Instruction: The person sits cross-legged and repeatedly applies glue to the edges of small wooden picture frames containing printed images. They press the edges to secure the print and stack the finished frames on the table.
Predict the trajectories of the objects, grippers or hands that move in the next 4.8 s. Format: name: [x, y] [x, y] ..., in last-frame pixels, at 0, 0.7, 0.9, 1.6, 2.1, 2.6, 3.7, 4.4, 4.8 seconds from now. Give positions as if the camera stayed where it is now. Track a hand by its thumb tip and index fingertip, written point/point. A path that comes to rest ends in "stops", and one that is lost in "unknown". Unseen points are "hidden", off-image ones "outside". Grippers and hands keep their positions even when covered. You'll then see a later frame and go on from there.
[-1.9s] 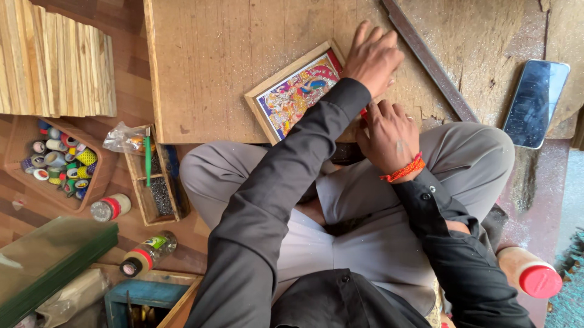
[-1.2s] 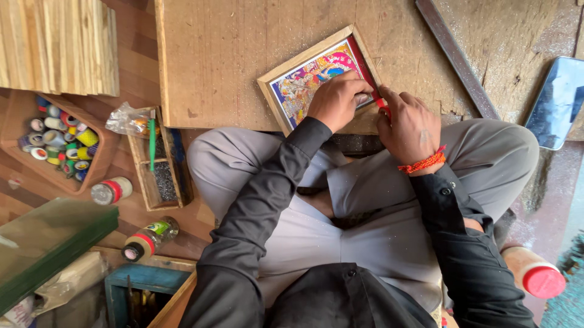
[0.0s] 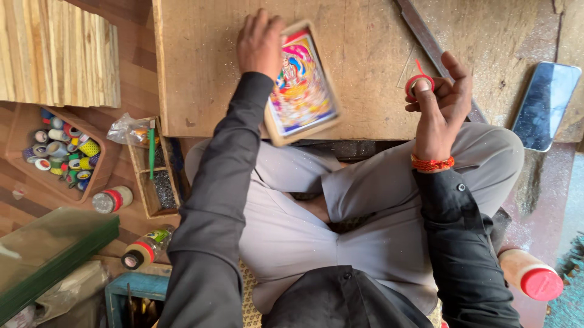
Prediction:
wooden frame with deity print: [297, 84] [317, 84] [313, 85] [320, 86] [316, 83] stops
red tape roll: [420, 87] [396, 92] [381, 98] [380, 106] hidden hidden [371, 97] stops
left hand: [282, 37]/[282, 26] [308, 112]/[299, 90] [368, 117]/[370, 106] [336, 35]/[328, 40] [337, 36]/[329, 40] [340, 35]/[329, 41] [342, 86]/[363, 92] [326, 46]/[336, 36] [342, 85]/[357, 90]
right hand: [424, 83]/[446, 57] [396, 90]/[418, 60] [376, 99]/[400, 62] [377, 104]/[377, 98] [376, 108]/[369, 88] [376, 104]/[369, 89] [365, 117]/[373, 75] [360, 121]/[375, 76] [359, 122]/[374, 76]

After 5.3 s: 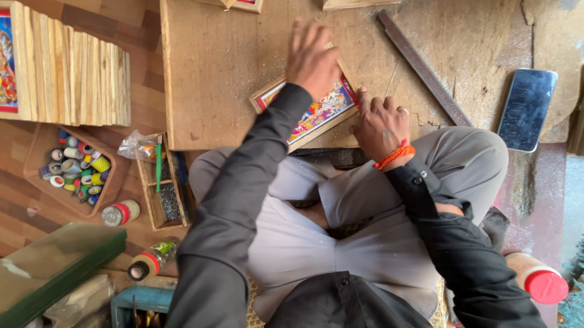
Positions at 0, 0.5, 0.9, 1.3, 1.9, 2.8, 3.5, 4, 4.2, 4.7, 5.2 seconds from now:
wooden frame with deity print: [310, 100] [302, 94] [303, 93] [302, 93] [305, 95] outside outside outside outside hidden hidden
wooden frame with deity print: hidden hidden hidden hidden hidden outside outside [311, 93] [303, 61] [305, 102] [305, 94]
red tape roll: [360, 109] [359, 110] [359, 112] [363, 118] [401, 90] [396, 85] [402, 82] [416, 78] [419, 77] [393, 84] [351, 107]
left hand: [337, 66]/[334, 62] [384, 68]/[380, 61] [326, 95]/[331, 88] [329, 113]/[340, 106] [352, 94]/[354, 77] outside [328, 32]/[324, 22] [268, 97]/[270, 102] [266, 95]/[265, 93] [290, 139]/[296, 130] [334, 106]/[339, 106]
right hand: [351, 130]/[363, 89] [358, 135]/[364, 117] [355, 125]/[355, 93] [360, 124]/[356, 93] [401, 84]/[427, 51] [397, 77]/[428, 48] [405, 74]/[442, 47] [419, 73]/[461, 47] [424, 73]/[463, 49] [393, 79]/[428, 48] [347, 112]/[354, 69]

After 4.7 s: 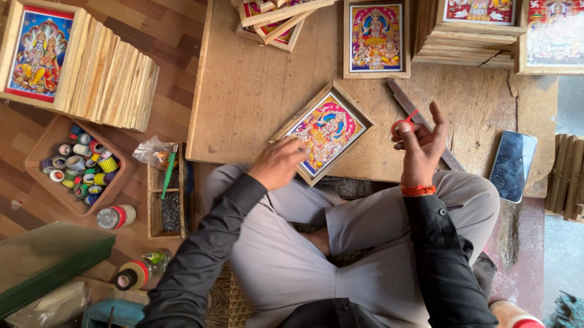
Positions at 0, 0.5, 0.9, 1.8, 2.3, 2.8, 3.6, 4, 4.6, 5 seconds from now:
red tape roll: [401, 128] [364, 144] [378, 133] [375, 138] [373, 140] [374, 144] [373, 144] [371, 144] hidden hidden
left hand: [304, 165]/[310, 157] [348, 140]/[352, 142] [336, 88]/[330, 91] [336, 98]/[332, 101] [334, 98]/[331, 93] [344, 141]/[362, 140] [351, 146]/[356, 139] [325, 113]/[329, 106] [396, 128]/[395, 119] [385, 101]/[383, 95]
right hand: [403, 125]/[434, 103] [361, 147]/[374, 111] [376, 133]/[379, 133] [374, 143]/[364, 136] [372, 147]/[369, 127] [374, 154]/[368, 126] [372, 150]/[368, 126] [374, 154]/[368, 125] [367, 169]/[369, 162] [364, 154]/[368, 139]

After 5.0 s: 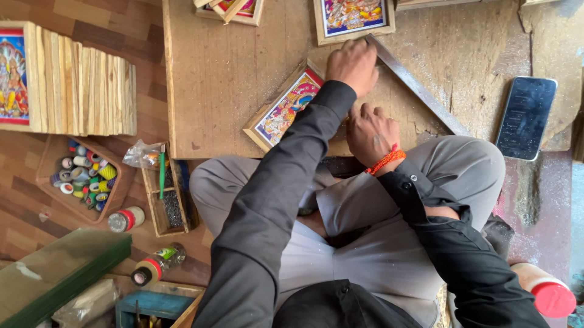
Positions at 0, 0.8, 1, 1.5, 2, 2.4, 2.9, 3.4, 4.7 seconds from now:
wooden frame with deity print: [290, 109] [295, 112] [295, 109] [293, 100] [298, 118] [295, 111] [295, 111] [294, 112] [299, 107]
red tape roll: hidden [352, 112] [355, 114] [372, 97] [377, 91] [365, 95] [353, 105] hidden [354, 123]
left hand: [369, 62]/[366, 56] [334, 114]/[331, 111] [327, 111]/[324, 110] [267, 97]/[267, 91] [281, 157]/[283, 145] [325, 146]/[320, 133] [335, 105]/[339, 104] [327, 73]/[321, 75] [332, 107]/[341, 103]
right hand: [350, 126]/[352, 110] [357, 120]/[348, 92] [360, 122]/[348, 92] [372, 97]/[379, 61] [375, 87]/[387, 57] [362, 94]/[377, 61] [343, 109]/[346, 85] [348, 142]/[345, 131] [351, 134]/[352, 103]

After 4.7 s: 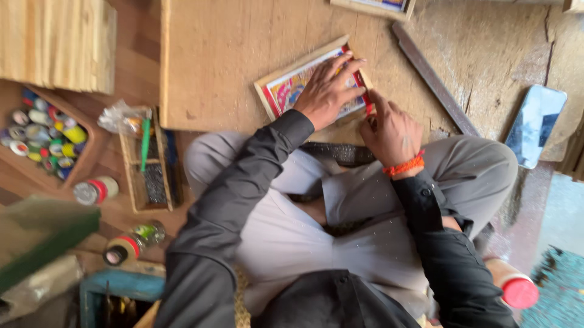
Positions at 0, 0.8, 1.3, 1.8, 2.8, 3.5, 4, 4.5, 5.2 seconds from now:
wooden frame with deity print: [313, 87] [318, 93] [316, 92] [319, 91] [316, 88] [326, 92] outside outside outside
wooden frame with deity print: [374, 6] [374, 6] [374, 6] [374, 6] [374, 6] [374, 6] [374, 6] outside [318, 52]
red tape roll: [370, 111] [373, 108] [374, 108] [376, 111] [377, 115] [435, 90] [423, 92] [425, 90] [442, 87]
left hand: [347, 92]/[357, 88] [334, 70]/[344, 47] [328, 101]/[331, 90] [319, 90]/[317, 88] [359, 94]/[360, 89] [327, 131]/[338, 116] outside [358, 0]/outside [273, 61]/[282, 57]
right hand: [365, 122]/[372, 90] [375, 117]/[372, 91] [374, 115]/[371, 91] [374, 117]/[372, 92] [383, 119]/[381, 92] [440, 86]/[467, 63] [428, 87]/[452, 64] [431, 85]/[455, 63] [448, 86]/[481, 63]

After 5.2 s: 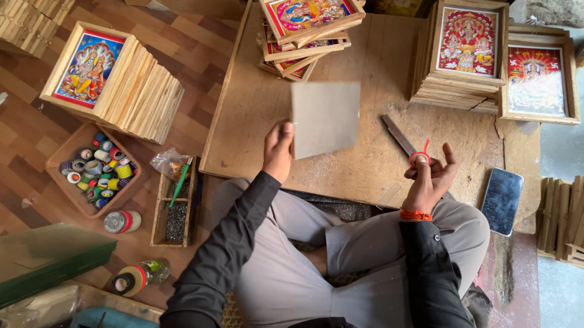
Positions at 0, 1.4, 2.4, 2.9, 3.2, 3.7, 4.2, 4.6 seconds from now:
wooden frame with deity print: [326, 118] [332, 150] stops
red tape roll: [420, 160] [377, 166] [377, 167] [377, 168] [378, 168] [379, 169] [381, 167] [384, 167]
left hand: [292, 130]/[299, 128] [346, 123]/[342, 123] [345, 122]/[341, 118] [353, 164]/[361, 159] [341, 141]/[345, 125] [361, 170]/[363, 161] [384, 211]/[382, 203] [341, 178]/[342, 173]
right hand: [424, 159]/[446, 145] [376, 166]/[373, 162] [374, 169]/[367, 158] [375, 174]/[371, 148] [375, 172]/[372, 149] [375, 176]/[372, 150] [373, 176]/[373, 150] [376, 171]/[374, 150]

